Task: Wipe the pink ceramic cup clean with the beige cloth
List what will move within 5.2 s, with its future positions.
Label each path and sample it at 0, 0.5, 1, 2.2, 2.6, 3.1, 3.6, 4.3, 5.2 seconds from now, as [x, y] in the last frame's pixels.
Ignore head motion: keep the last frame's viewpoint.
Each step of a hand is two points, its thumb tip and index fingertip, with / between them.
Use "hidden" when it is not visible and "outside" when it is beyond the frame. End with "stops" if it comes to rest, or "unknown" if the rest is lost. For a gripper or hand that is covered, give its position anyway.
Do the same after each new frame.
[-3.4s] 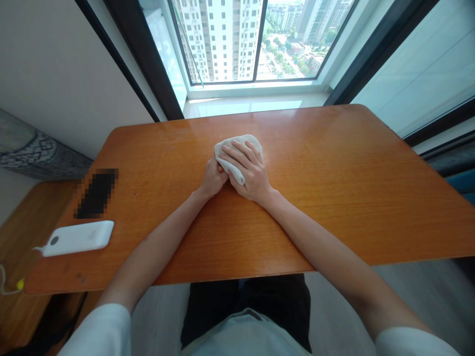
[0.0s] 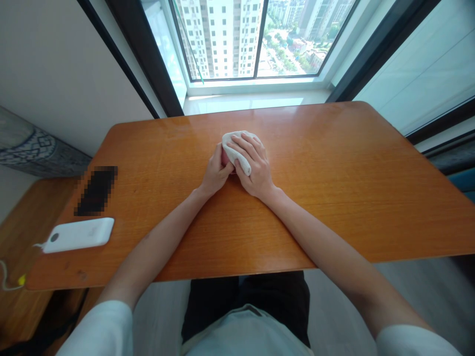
pink ceramic cup: [228, 158] [231, 156] [234, 153] [229, 155] [233, 153] [237, 151] [236, 151] [235, 151] [235, 158]
beige cloth: [241, 149] [243, 148] [253, 149] [242, 147] [251, 149] [257, 149] [236, 150] [253, 150] [237, 151]
left hand: [236, 157]/[231, 151] [237, 158]/[232, 142] [236, 156]/[231, 142] [236, 155]/[231, 142] [235, 156]/[230, 142] [235, 155]/[229, 142] [234, 157]/[229, 151] [236, 157]/[231, 143] [244, 174]/[236, 163]
right hand: [236, 161]/[225, 144] [243, 154]/[233, 138] [253, 143]/[243, 146] [241, 156]/[232, 139] [252, 145]/[243, 139] [265, 140]/[253, 146] [233, 161]/[224, 145] [257, 142]/[247, 146] [230, 171]/[222, 150]

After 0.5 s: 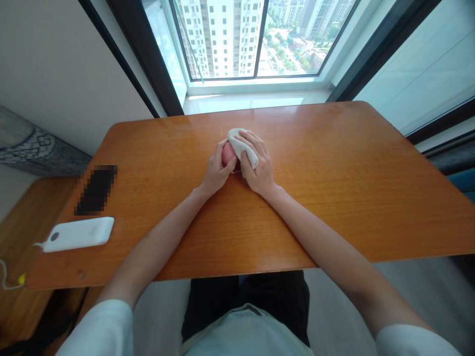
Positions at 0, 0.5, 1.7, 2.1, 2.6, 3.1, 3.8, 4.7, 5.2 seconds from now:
beige cloth: [243, 147] [253, 149] [242, 147] [251, 149] [258, 149] [236, 149] [253, 149] [237, 151] [244, 149]
left hand: [238, 157]/[233, 142] [236, 156]/[231, 142] [236, 155]/[231, 142] [236, 155]/[230, 142] [235, 155]/[230, 142] [235, 156]/[229, 150] [237, 157]/[232, 143] [244, 173]/[236, 163] [244, 173]/[237, 156]
right hand: [244, 154]/[233, 137] [254, 142]/[243, 146] [241, 155]/[232, 138] [252, 144]/[243, 139] [265, 139]/[253, 146] [234, 161]/[224, 144] [257, 142]/[247, 145] [230, 170]/[222, 150] [245, 154]/[235, 140]

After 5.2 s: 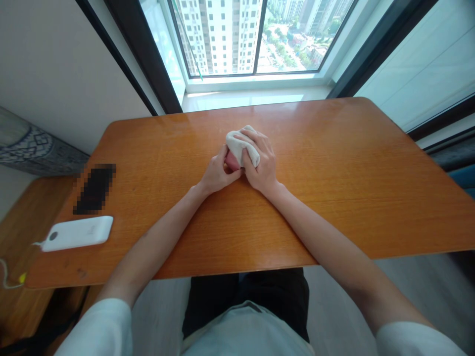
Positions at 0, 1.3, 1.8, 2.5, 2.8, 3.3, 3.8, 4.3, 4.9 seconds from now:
pink ceramic cup: [234, 159] hidden [243, 152] [237, 156] [243, 152] [232, 161] [239, 154] [239, 154] hidden
beige cloth: [243, 146] [237, 149] [261, 147] [249, 148] [262, 147] [241, 147] [248, 146] [254, 145] [243, 146]
left hand: [243, 171]/[237, 153] [244, 168]/[235, 165] [250, 173]/[239, 149] [248, 171]/[238, 151] [250, 172]/[241, 147] [246, 169]/[236, 158] [248, 171]/[240, 149] [249, 171]/[239, 148] [243, 167]/[237, 156]
right hand: [244, 151]/[234, 137] [233, 164]/[222, 149] [268, 132]/[256, 142] [253, 144]/[242, 138] [268, 133]/[255, 144] [239, 155]/[230, 143] unknown

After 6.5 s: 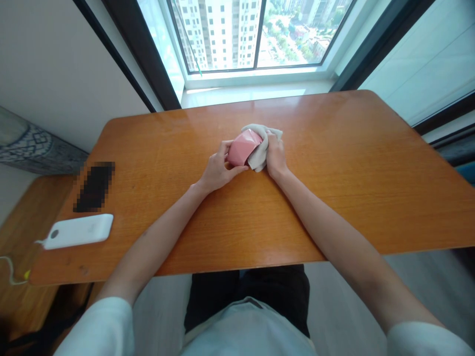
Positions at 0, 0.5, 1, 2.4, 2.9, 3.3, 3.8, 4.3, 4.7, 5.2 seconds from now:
pink ceramic cup: [244, 147] [242, 148] [232, 157] [238, 149] hidden hidden hidden [228, 159] [229, 157] [230, 156]
beige cloth: [261, 143] [259, 139] [246, 143] [259, 145] [241, 148] [237, 153] [240, 149] [239, 147] stops
left hand: [250, 170]/[238, 147] [248, 170]/[239, 142] [245, 165]/[235, 147] [243, 161]/[231, 148] [240, 155]/[231, 149] [239, 151]/[231, 138] [238, 156]/[229, 157] [244, 161]/[229, 153] [247, 161]/[229, 151] [243, 163]/[230, 151]
right hand: [269, 126]/[258, 139] [263, 138]/[252, 127] [239, 157]/[228, 136] [262, 132]/[253, 139] [226, 169]/[215, 145] [226, 172]/[212, 150] [230, 163]/[217, 145] [233, 160]/[223, 141] [236, 158]/[224, 139] [239, 156]/[228, 136]

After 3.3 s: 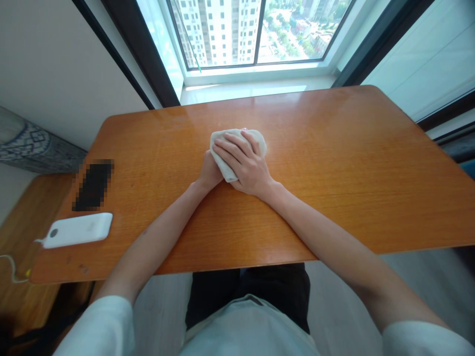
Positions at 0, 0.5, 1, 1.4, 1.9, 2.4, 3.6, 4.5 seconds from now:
pink ceramic cup: hidden hidden [227, 157] [229, 155] [229, 153] [231, 150] [235, 147] [242, 147]
beige cloth: [237, 150] [240, 146] [239, 144] [239, 142] [239, 141] [243, 141] [256, 143] [293, 120]
left hand: [238, 148]/[231, 136] [238, 154]/[228, 155] [244, 159]/[228, 150] [247, 159]/[229, 149] [243, 161]/[229, 148] [239, 161]/[232, 145] stops
right hand: [226, 170]/[211, 148] [230, 161]/[216, 143] [233, 158]/[222, 138] [235, 156]/[223, 136] [239, 154]/[227, 133] [244, 150]/[236, 129] [260, 131]/[256, 150] [255, 131]/[252, 115]

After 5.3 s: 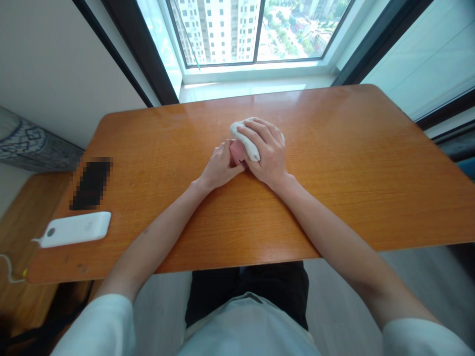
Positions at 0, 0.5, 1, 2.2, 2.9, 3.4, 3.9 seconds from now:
pink ceramic cup: [239, 150] [235, 151] [240, 147] [242, 148] [230, 153] [241, 147] [246, 152]
beige cloth: [253, 136] [242, 136] [255, 130] [259, 133] [248, 136] [259, 133] [258, 134]
left hand: [245, 164]/[238, 149] [245, 160]/[235, 141] [246, 159]/[234, 146] [246, 160]/[235, 147] [244, 154]/[235, 145] [245, 159]/[233, 147] [251, 168]/[242, 151]
right hand: [241, 148]/[235, 129] [238, 143]/[228, 129] [257, 136]/[242, 124] [265, 127]/[245, 132] [231, 151]/[224, 129] [262, 127]/[249, 145] [260, 139]/[248, 125]

